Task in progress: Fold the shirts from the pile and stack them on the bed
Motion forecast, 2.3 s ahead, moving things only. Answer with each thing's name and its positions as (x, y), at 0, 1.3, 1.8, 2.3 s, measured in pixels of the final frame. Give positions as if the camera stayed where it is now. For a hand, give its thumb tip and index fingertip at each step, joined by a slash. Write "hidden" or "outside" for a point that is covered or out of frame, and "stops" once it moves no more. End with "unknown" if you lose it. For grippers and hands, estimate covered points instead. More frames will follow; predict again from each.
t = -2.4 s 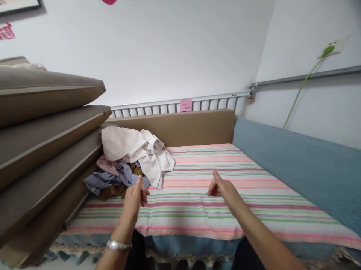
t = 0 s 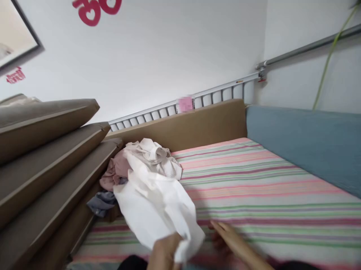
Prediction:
plain white shirt: (158, 206) outside (189, 147) (216, 205)
left hand: (183, 247)/(189, 242) (111, 259)/(116, 268) (125, 112)/(130, 116) (171, 240)/(172, 215)

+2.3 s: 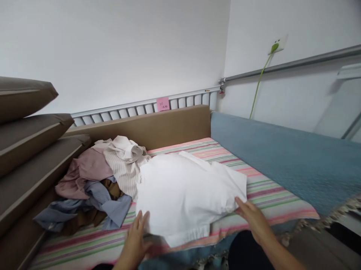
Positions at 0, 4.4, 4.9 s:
plain white shirt: (186, 195) (175, 190) (175, 193)
left hand: (145, 237)/(146, 213) (147, 217)/(145, 217) (141, 219)/(136, 220)
right hand: (234, 203)/(234, 203) (228, 192)/(229, 189) (242, 193)/(244, 191)

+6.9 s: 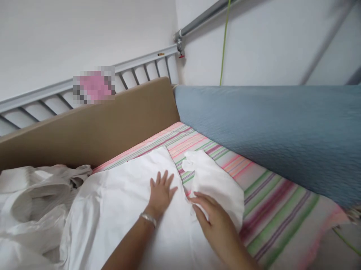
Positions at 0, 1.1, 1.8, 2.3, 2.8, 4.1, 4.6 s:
plain white shirt: (138, 214) outside outside (124, 260) outside outside outside
left hand: (174, 185)/(172, 173) outside outside (190, 181)/(179, 179) (102, 220)/(105, 211) unknown
right hand: (197, 205)/(190, 199) (225, 189)/(232, 174) (227, 191)/(229, 177) (185, 214)/(170, 214) (187, 196)/(184, 188) outside (166, 265)/(158, 261)

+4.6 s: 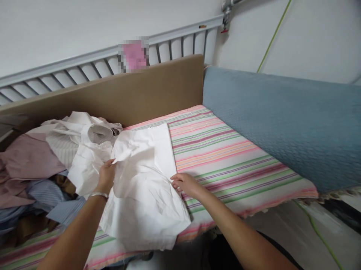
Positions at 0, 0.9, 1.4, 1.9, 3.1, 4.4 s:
plain white shirt: (144, 187) (136, 182) (141, 178) (148, 171) (144, 172) (125, 181)
left hand: (117, 164)/(119, 161) (104, 146)/(104, 144) (121, 129)/(117, 127) (157, 127)/(151, 124) (161, 143)/(159, 136) (88, 190)/(95, 188)
right hand: (175, 182)/(170, 181) (167, 181)/(162, 179) (161, 203)/(160, 203) unknown

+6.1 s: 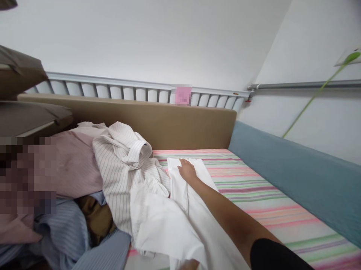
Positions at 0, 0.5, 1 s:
plain white shirt: (189, 218) (184, 220) (190, 230)
right hand: (179, 168)/(180, 161) (167, 170)/(169, 165) (134, 206)/(134, 194)

